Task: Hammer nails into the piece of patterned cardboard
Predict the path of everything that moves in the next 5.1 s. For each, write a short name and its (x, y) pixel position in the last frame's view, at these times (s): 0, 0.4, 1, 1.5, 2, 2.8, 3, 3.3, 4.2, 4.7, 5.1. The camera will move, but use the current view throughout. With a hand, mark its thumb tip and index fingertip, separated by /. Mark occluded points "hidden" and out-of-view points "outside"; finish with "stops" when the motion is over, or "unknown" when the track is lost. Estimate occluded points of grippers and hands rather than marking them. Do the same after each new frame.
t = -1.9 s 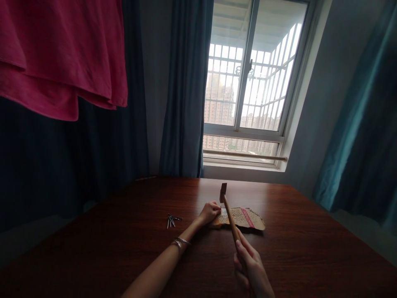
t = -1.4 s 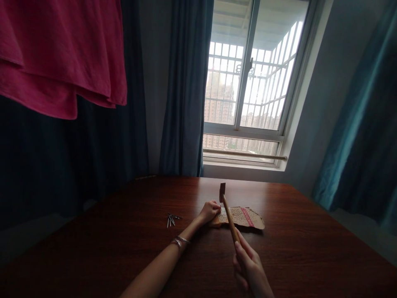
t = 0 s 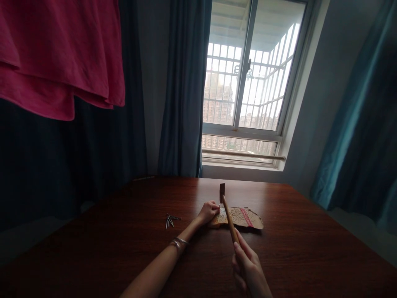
hammer with wooden handle: (230, 221) (229, 223) (230, 221) (229, 221) (230, 220) (230, 220) (228, 223) (232, 223) (283, 237) (282, 238) (279, 237)
left hand: (219, 210)/(219, 216) (219, 210)/(219, 215) (219, 210)/(220, 215) (219, 210)/(219, 215) (220, 210)/(219, 216) (220, 210)/(221, 214) (221, 211)/(221, 213) (220, 211)/(222, 213) (211, 204)/(214, 206) stops
right hand: (235, 241)/(234, 231) (234, 242)/(233, 231) (236, 240)/(234, 229) (235, 240)/(233, 230) (236, 239)/(234, 228) (236, 240)/(234, 229) (234, 241)/(233, 232) (236, 243)/(236, 230) (288, 258)/(291, 246) (291, 261)/(290, 245) (288, 260)/(287, 245)

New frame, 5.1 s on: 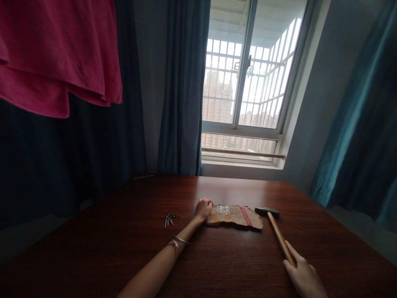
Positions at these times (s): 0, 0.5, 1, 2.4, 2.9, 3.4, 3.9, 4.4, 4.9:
small metal nail: hidden hidden hidden (166, 221) (166, 221) (164, 220) (191, 204) (225, 208) (224, 211)
left hand: (210, 203)/(213, 206) (210, 203)/(213, 206) (211, 203)/(213, 206) (165, 209)/(162, 213) (167, 221)/(165, 221) (162, 222)/(161, 221) (192, 201)/(191, 204) (226, 209)/(224, 212) (226, 212)/(225, 215)
right hand: (288, 258)/(287, 243) (288, 255)/(286, 248) (273, 234)/(274, 223) (236, 213)/(235, 213) (237, 213)/(235, 213) (238, 214)/(234, 213) (233, 211)/(231, 211) (227, 209)/(223, 208) (227, 210)/(223, 209)

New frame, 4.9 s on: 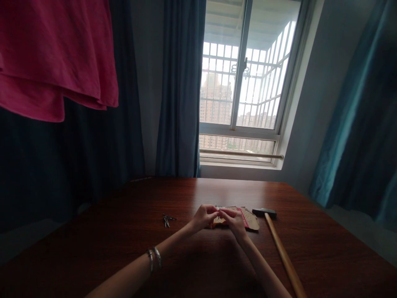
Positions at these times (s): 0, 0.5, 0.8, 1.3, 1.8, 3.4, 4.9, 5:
small metal nail: (220, 212) (228, 202) (221, 202) (219, 206) (218, 207) stops
left hand: (221, 213)/(220, 216) (208, 206)/(211, 201) (207, 207)/(213, 198) (210, 206)/(216, 199) (211, 207)/(217, 200) (218, 207)/(218, 207) stops
right hand: (222, 212)/(218, 210) (229, 202)/(226, 202) (222, 201)/(220, 201) (221, 205)/(218, 204) (219, 206)/(216, 205) (221, 209)/(217, 207) unknown

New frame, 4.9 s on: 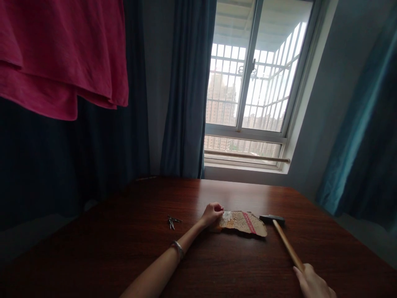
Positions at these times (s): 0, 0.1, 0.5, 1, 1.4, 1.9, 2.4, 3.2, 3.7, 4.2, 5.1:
hammer with wooden handle: hidden hidden (275, 222) (245, 221) (241, 222) (237, 223) (236, 223) (236, 226) (237, 222) (236, 227) (241, 229)

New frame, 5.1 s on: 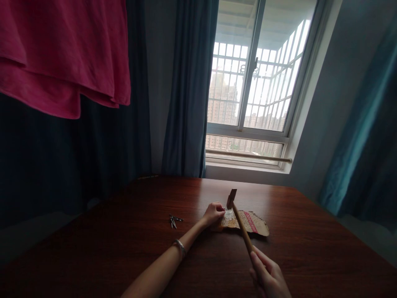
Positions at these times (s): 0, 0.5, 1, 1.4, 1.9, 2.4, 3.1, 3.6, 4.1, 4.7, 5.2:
hammer with wooden handle: (243, 228) (239, 223) (238, 226) (238, 226) (239, 226) (282, 234) (293, 241) stops
right hand: (250, 252)/(245, 245) (247, 247)/(242, 241) (246, 248)/(240, 241) (246, 248)/(239, 241) (249, 249)/(243, 242) (288, 255)/(291, 250) (303, 263)/(306, 260) (302, 264)/(300, 266) (303, 265)/(304, 261) (239, 213)/(235, 215) (239, 216)/(235, 215)

